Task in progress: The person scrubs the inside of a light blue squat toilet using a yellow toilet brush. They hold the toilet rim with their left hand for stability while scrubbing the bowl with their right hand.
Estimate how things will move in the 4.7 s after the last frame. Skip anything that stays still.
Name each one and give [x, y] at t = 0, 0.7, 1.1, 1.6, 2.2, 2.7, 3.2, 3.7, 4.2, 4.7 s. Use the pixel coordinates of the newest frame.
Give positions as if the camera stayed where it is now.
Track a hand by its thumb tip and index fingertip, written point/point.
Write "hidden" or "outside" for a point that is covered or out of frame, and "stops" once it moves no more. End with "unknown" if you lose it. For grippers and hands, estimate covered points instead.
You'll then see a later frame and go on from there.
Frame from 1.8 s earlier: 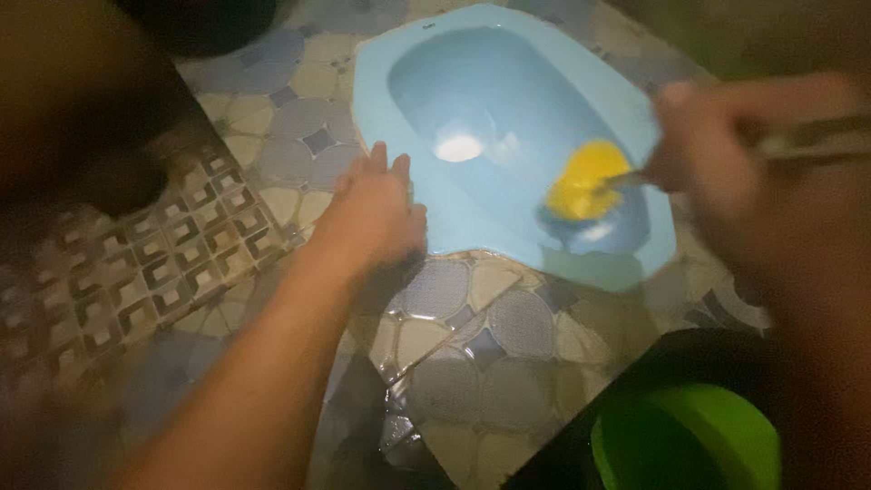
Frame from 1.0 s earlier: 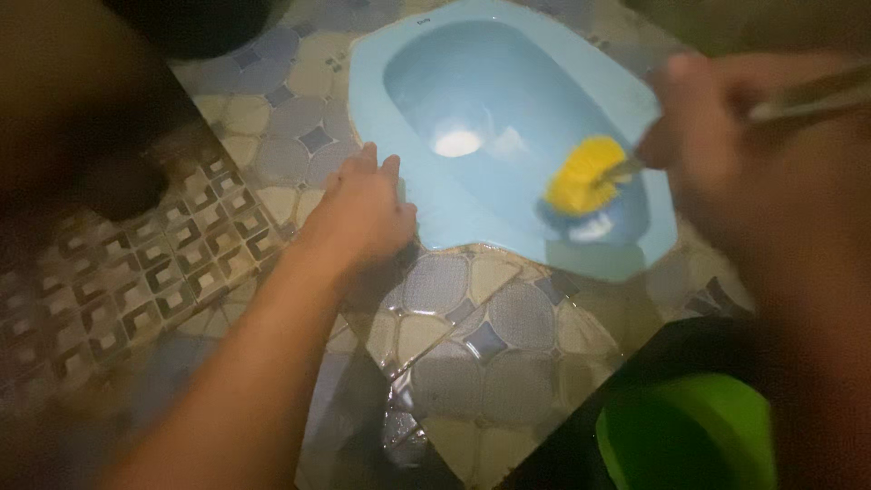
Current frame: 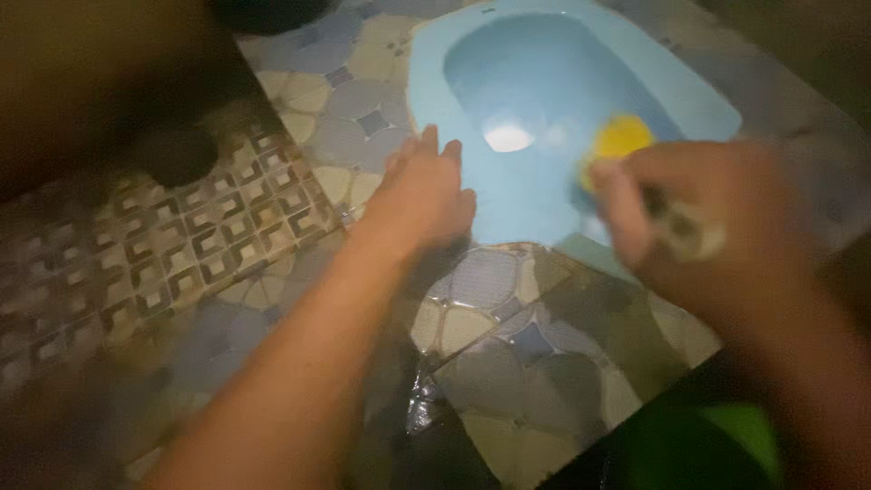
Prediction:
yellow and blue toilet brush: [621, 142] [658, 180] [576, 130] [591, 114] [553, 131] [620, 162] [656, 168] [675, 133] [615, 119] [600, 98]
right hand: [608, 178]/[605, 212] [683, 119]/[680, 159] [602, 185]/[601, 204] [658, 127]/[637, 154] [754, 134]/[726, 162] [841, 82]/[792, 119] [856, 45]/[813, 90] [617, 159]/[639, 200] [587, 174]/[597, 201] [579, 146]/[589, 170]

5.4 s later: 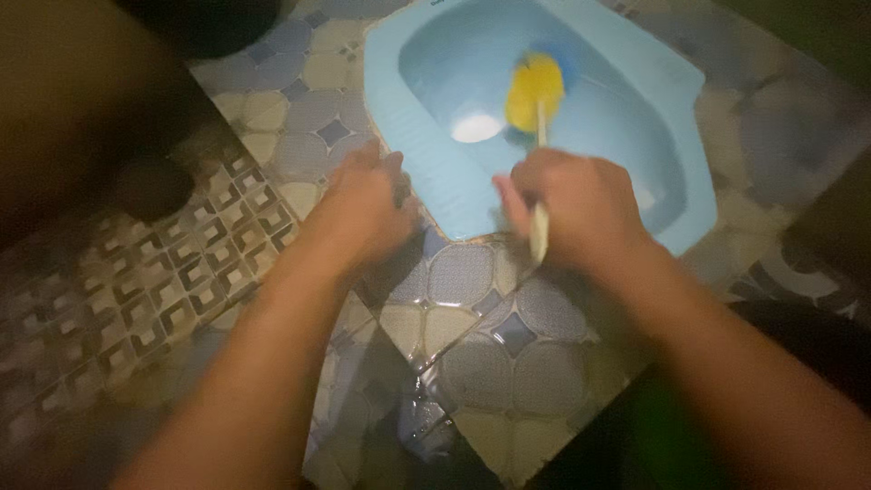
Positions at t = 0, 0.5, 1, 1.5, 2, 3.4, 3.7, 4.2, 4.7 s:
yellow and blue toilet brush: [538, 99] [510, 77] [537, 83] [570, 98] [616, 135] [551, 138] [472, 95] [541, 127] [579, 153]
left hand: [412, 208]/[395, 156] [416, 205]/[399, 152] [416, 203]/[409, 149] [420, 204]/[409, 152] [430, 204]/[417, 152] [413, 190]/[402, 145] [409, 196]/[398, 146] [407, 192]/[396, 145] [415, 185]/[404, 139]
right hand: [493, 182]/[521, 199] [500, 136]/[521, 149] [542, 126]/[564, 158] [497, 148]/[535, 180] [749, 29]/[707, 77] [847, 13]/[798, 41] [607, 73]/[580, 89] [665, 16]/[634, 52] [612, 149]/[621, 189]

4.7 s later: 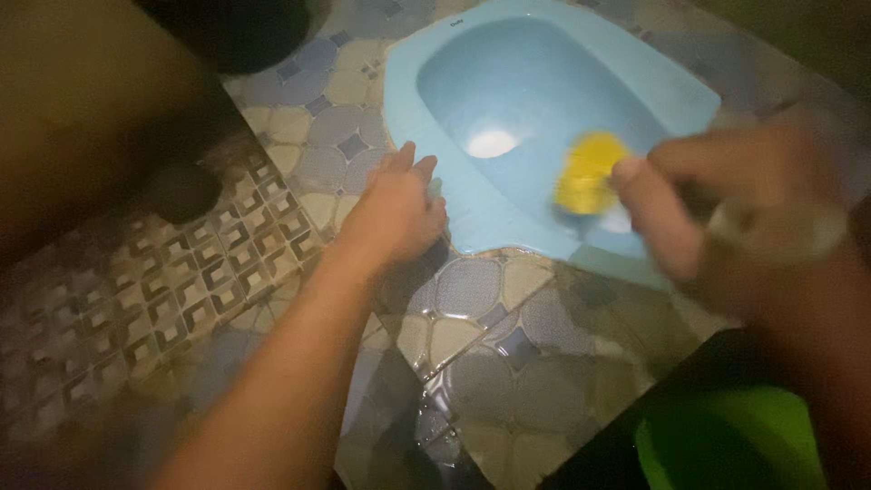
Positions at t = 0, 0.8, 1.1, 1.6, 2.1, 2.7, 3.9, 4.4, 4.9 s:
yellow and blue toilet brush: [595, 174] [591, 143] [574, 140] [552, 119] [545, 111] [561, 108] [536, 104] [586, 148] [601, 172]
right hand: [627, 172]/[636, 211] [542, 189]/[572, 222] [504, 211]/[529, 233] [504, 181]/[526, 200] [506, 169]/[529, 180] [514, 149]/[537, 175] [521, 150]/[530, 163] [503, 211]/[537, 229] [504, 252]/[542, 266]

